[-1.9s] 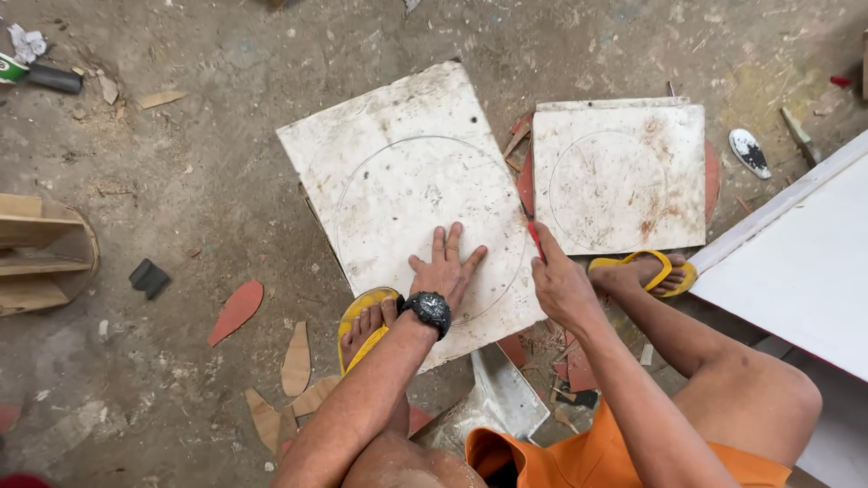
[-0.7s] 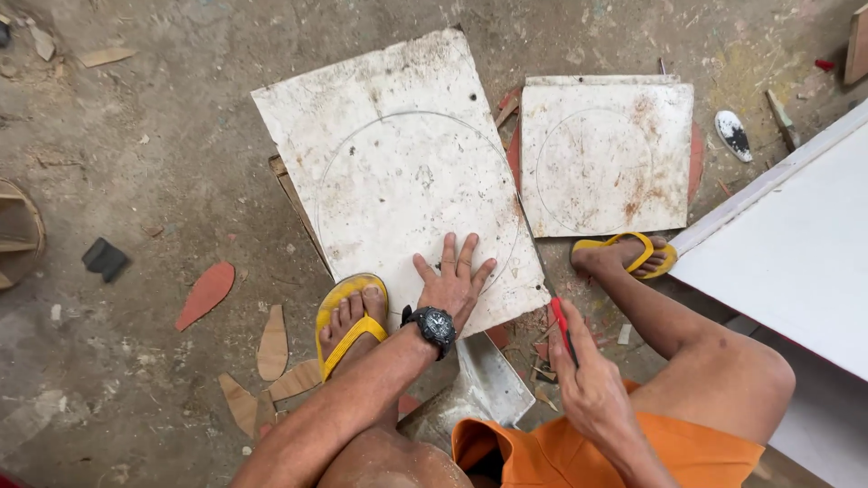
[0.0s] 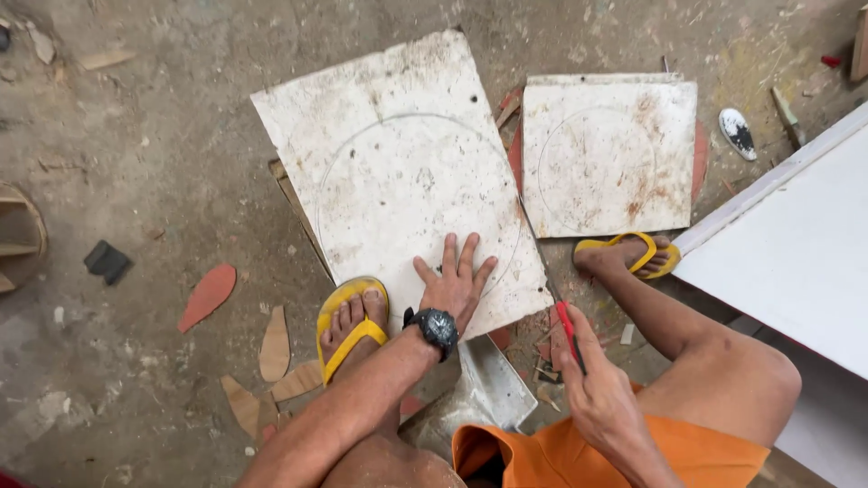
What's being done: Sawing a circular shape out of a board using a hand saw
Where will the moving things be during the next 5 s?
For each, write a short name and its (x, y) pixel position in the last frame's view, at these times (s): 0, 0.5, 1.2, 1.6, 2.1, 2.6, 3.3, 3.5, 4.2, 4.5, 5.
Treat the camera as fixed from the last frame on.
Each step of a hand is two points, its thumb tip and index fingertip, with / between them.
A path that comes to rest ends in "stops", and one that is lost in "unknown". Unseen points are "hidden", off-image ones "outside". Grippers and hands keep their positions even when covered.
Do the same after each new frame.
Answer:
large white board with a drawn circle: (400, 190) (400, 192) (406, 194) (408, 200) (410, 199) (404, 194) (426, 205) (422, 204) (421, 202) (398, 195) (376, 184)
hand saw with red and black handle: (557, 301) (530, 230) (525, 222) (524, 222) (539, 247) (530, 218) (541, 240) (535, 236) (537, 235) (516, 212) (504, 188)
left hand: (453, 302)/(491, 262) (443, 321)/(489, 259) (458, 304)/(481, 254) (339, 222)/(271, 210) (365, 232)/(293, 226) (369, 241)/(304, 242) (345, 245)/(282, 232) (312, 244)/(270, 222) (341, 172)/(284, 158) (305, 182)/(246, 184) (298, 186)/(226, 189)
right hand: (566, 355)/(568, 302) (532, 263)/(535, 221) (522, 254)/(526, 211) (525, 256)/(529, 214) (537, 282)/(540, 238) (524, 246)/(527, 205) (535, 279)/(551, 250) (528, 280)/(547, 252) (527, 277)/(546, 245) (515, 259)/(527, 221) (511, 236)/(516, 195)

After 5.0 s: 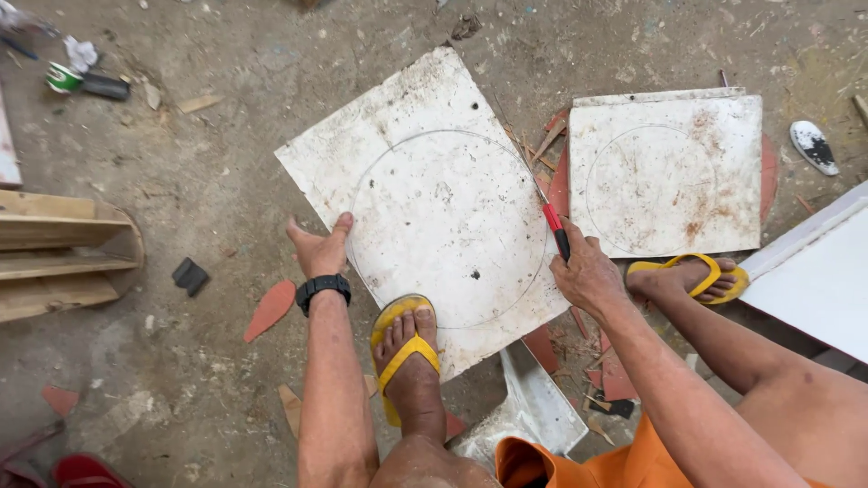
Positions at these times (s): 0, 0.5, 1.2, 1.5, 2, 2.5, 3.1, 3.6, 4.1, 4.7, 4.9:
large white board with a drawn circle: (423, 210) (425, 214) (424, 214) (423, 208) (424, 211) (423, 211) (425, 209) (425, 212) (427, 212) (453, 226) (452, 227)
hand saw with red and black handle: (549, 213) (553, 211) (593, 287) (553, 217) (592, 287) (593, 291) (567, 251) (550, 215) (579, 277) (581, 266) (578, 269)
left hand: (353, 212)/(289, 216) (363, 201)/(305, 211) (351, 196)/(307, 216) (351, 192)/(303, 214) (354, 193)/(306, 213) (348, 195)/(296, 214) (351, 195)/(306, 213) (350, 193)/(311, 214) (349, 197)/(322, 217) (438, 288)/(431, 180) (529, 294)/(529, 255)
right hand: (557, 260)/(561, 219) (568, 256)/(570, 232) (608, 337)/(609, 293) (561, 251)/(559, 209) (601, 331)/(603, 286) (606, 341)/(606, 296) (573, 294)/(571, 246) (555, 246)/(554, 206) (587, 321)/(585, 279) (591, 314)/(590, 262) (582, 309)/(582, 263)

